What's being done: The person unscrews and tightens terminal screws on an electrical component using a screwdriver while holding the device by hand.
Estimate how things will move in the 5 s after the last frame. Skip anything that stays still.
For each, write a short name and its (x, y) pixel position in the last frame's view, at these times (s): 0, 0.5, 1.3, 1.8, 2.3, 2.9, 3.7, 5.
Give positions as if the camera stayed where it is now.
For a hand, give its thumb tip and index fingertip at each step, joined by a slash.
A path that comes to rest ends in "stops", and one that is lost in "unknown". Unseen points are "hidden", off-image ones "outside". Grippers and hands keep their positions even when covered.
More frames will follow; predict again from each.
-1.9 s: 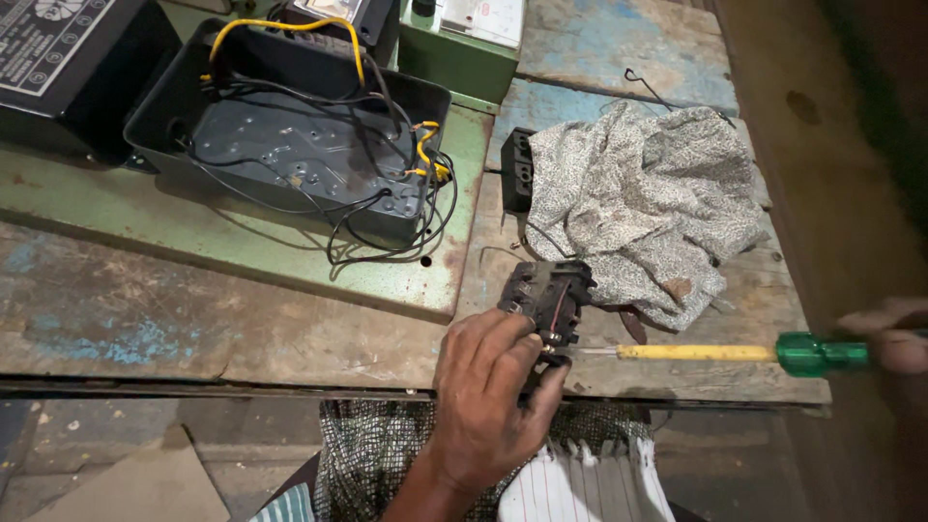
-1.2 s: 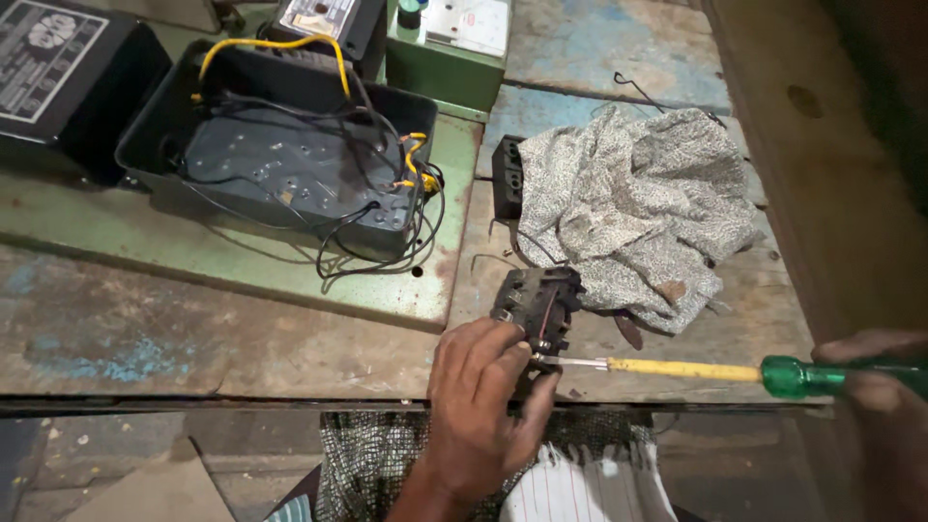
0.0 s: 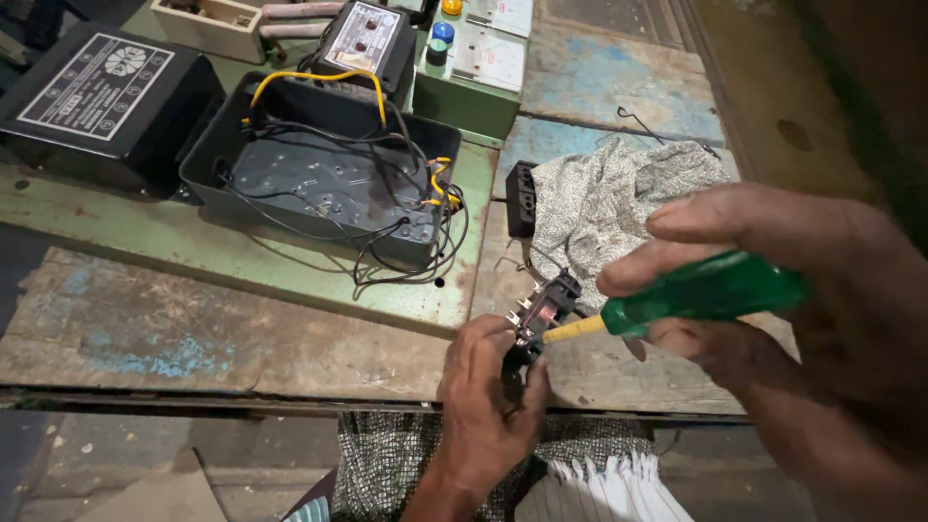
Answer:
green-handled screwdriver with yellow shaft: (616, 318) (557, 329) (730, 304) (707, 325) (706, 322) (725, 316) (746, 316) (715, 280)
left hand: (540, 360)/(512, 333) (533, 361)/(508, 334) (532, 359)/(503, 321) (531, 357)/(519, 311) (532, 365)/(527, 327) (527, 372)/(526, 336) (529, 380)/(537, 340) (533, 381)/(538, 338)
right hand: (659, 329)/(679, 209) (728, 249)/(686, 326) outside/(897, 300) outside/(851, 320) outside/(841, 311) outside/(881, 323) outside/(898, 364) (927, 196)/(867, 269)

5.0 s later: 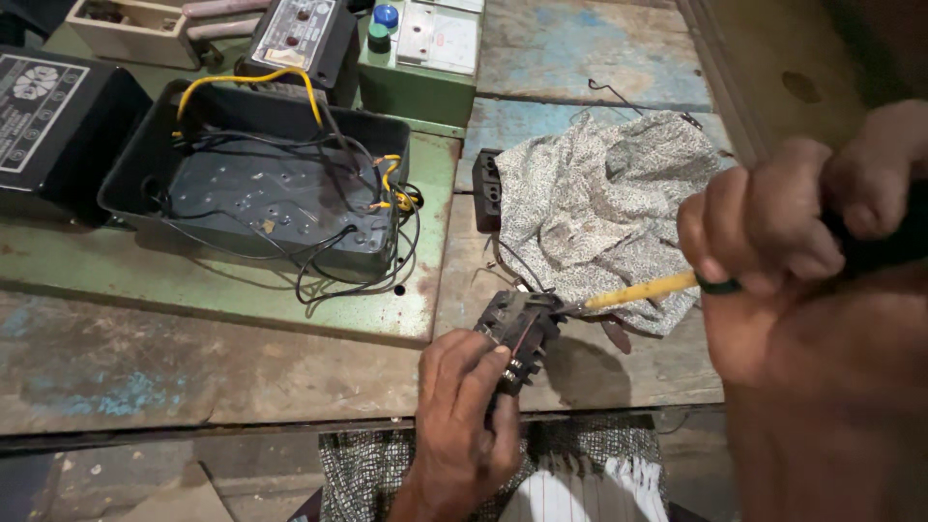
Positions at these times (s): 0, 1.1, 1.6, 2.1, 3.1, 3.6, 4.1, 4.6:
green-handled screwdriver with yellow shaft: (684, 281) (692, 364) (690, 371) (677, 380) (682, 362) (698, 366) (685, 371) (715, 364)
left hand: (503, 394)/(502, 349) (501, 382)/(499, 346) (502, 381)/(497, 343) (516, 386)/(503, 337) (518, 392)/(505, 343) (522, 388)/(506, 338) (520, 390)/(503, 341) (513, 381)/(498, 338)
right hand: outside/(862, 263) (900, 342)/(864, 427) (911, 357)/(864, 435) (898, 370)/(859, 444) (880, 328)/(849, 412) (875, 326)/(840, 411) (832, 355)/(828, 426) outside/(884, 391)

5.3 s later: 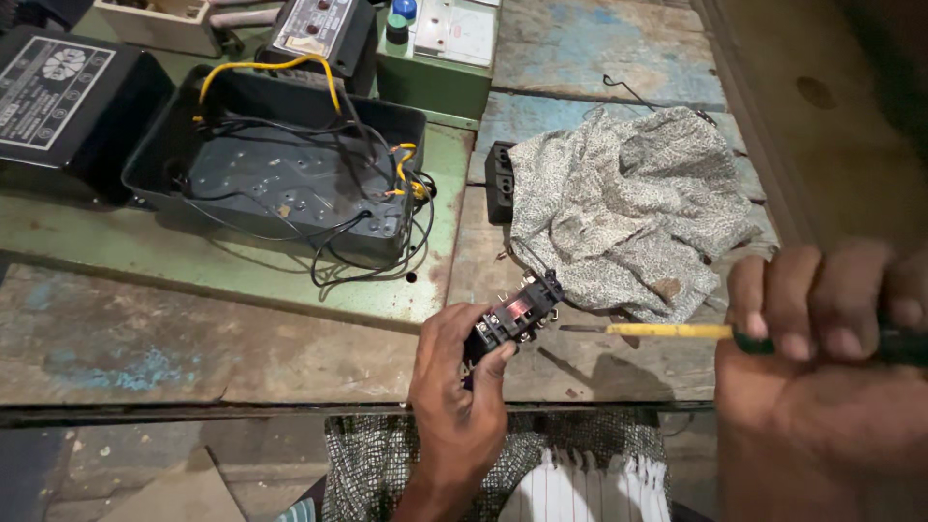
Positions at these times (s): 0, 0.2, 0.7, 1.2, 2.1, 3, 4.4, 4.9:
green-handled screwdriver with yellow shaft: (721, 332) (705, 320) (684, 311) (669, 313) (647, 267) (629, 298) (637, 294) (653, 306)
left hand: (504, 343)/(486, 305) (506, 344)/(486, 307) (505, 346)/(484, 305) (505, 344)/(485, 306) (503, 349)/(483, 309) (505, 347)/(490, 308) (510, 351)/(485, 303) (551, 343)/(502, 293)
right hand: outside/(861, 353) outside/(843, 343) outside/(811, 321) outside/(803, 306) (713, 165)/(740, 203) (670, 300)/(687, 250) (676, 326)/(695, 243) (696, 331)/(701, 294)

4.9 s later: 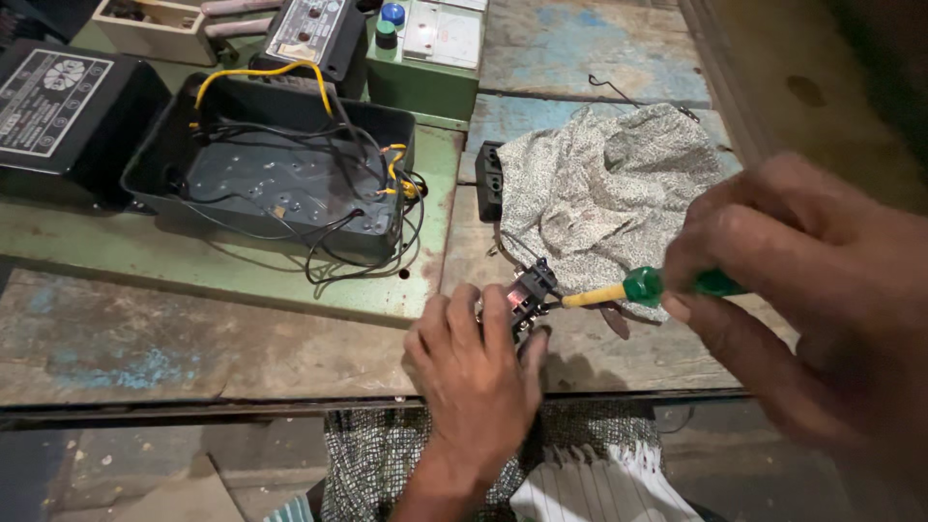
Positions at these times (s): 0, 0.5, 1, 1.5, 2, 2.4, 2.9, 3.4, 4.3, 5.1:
green-handled screwdriver with yellow shaft: (632, 289) (632, 294) (637, 294) (611, 296) (679, 272) (696, 299) (673, 294) (674, 291) (672, 292) (598, 285)
left hand: (543, 336)/(494, 287) (538, 325)/(494, 292) (541, 323)/(496, 295) (545, 324)/(494, 291) (552, 326)/(494, 292) (538, 338)/(501, 285) (532, 339)/(500, 286) (533, 335)/(497, 284) (533, 337)/(497, 285) (524, 341)/(498, 289)
right hand: (672, 310)/(676, 276) (664, 313)/(683, 252) (675, 321)/(677, 250) (647, 307)/(666, 276) (798, 240)/(763, 262) (900, 265)/(813, 293) (860, 252)/(782, 286) (858, 260)/(781, 282) (848, 277)/(774, 273) (619, 220)/(707, 164)

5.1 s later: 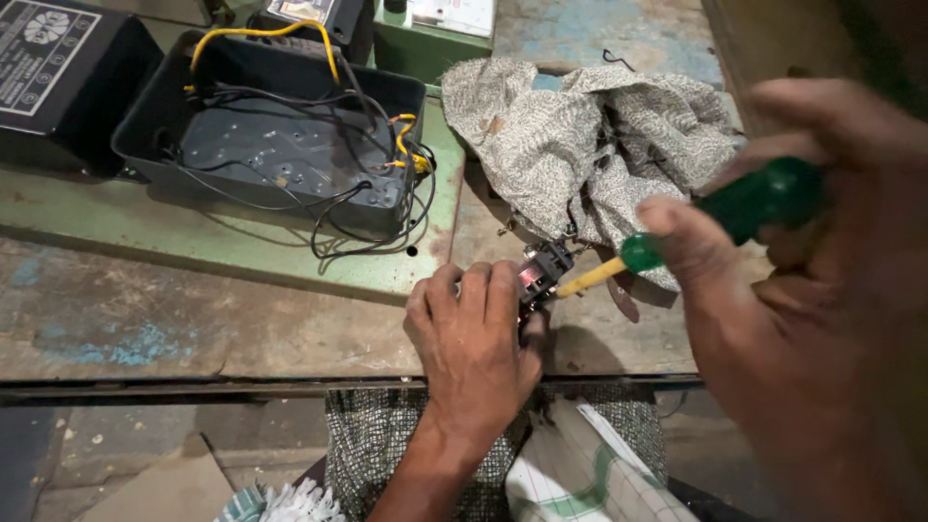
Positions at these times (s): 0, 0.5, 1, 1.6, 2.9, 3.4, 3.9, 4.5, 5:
green-handled screwdriver with yellow shaft: (638, 254) (619, 262) (605, 284) (609, 274) (615, 286) (612, 280) (622, 282) (630, 292) (647, 290)
right hand: (668, 182)/(772, 121) (659, 263)/(676, 215) (630, 303)/(643, 249) (612, 278)/(630, 232) (641, 308)/(654, 258) (646, 297)/(666, 234) (658, 323)/(671, 231) (667, 320)/(678, 259) (639, 337)/(672, 234)

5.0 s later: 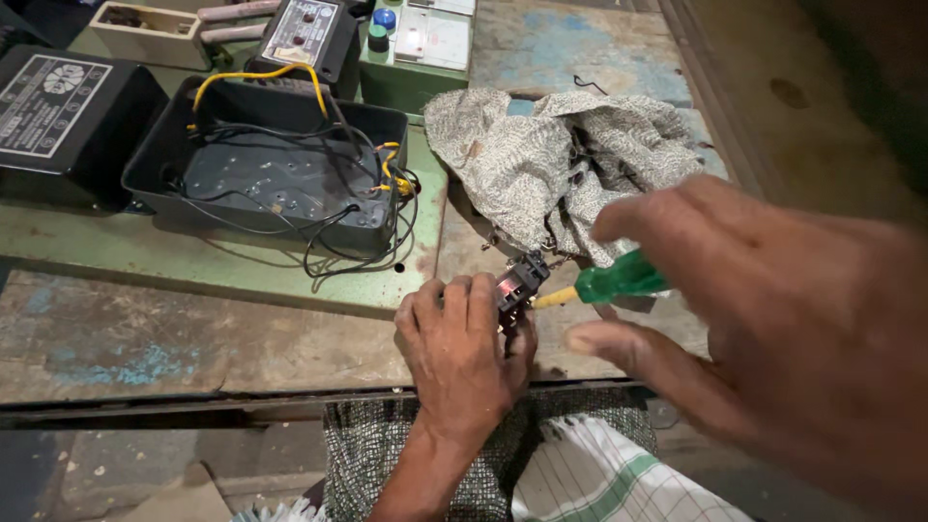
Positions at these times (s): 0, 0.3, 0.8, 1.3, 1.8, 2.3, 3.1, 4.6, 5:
green-handled screwdriver with yellow shaft: (589, 287) (592, 293) (592, 299) (611, 296) (630, 287) (757, 244) (680, 258) stops
left hand: (523, 324)/(486, 274) (522, 323)/(486, 274) (522, 318)/(485, 272) (525, 327)/(487, 273) (524, 326)/(488, 271) (528, 316)/(490, 271) (536, 316)/(499, 268) (507, 334)/(499, 265) (507, 331)/(496, 267)
right hand: (594, 332)/(617, 239) (620, 335)/(627, 251) (624, 335)/(629, 291) (630, 337)/(630, 248) (669, 314)/(680, 284) (812, 266)/(820, 262) (548, 300)/(555, 285) (529, 322)/(538, 303) (530, 318)/(533, 305)

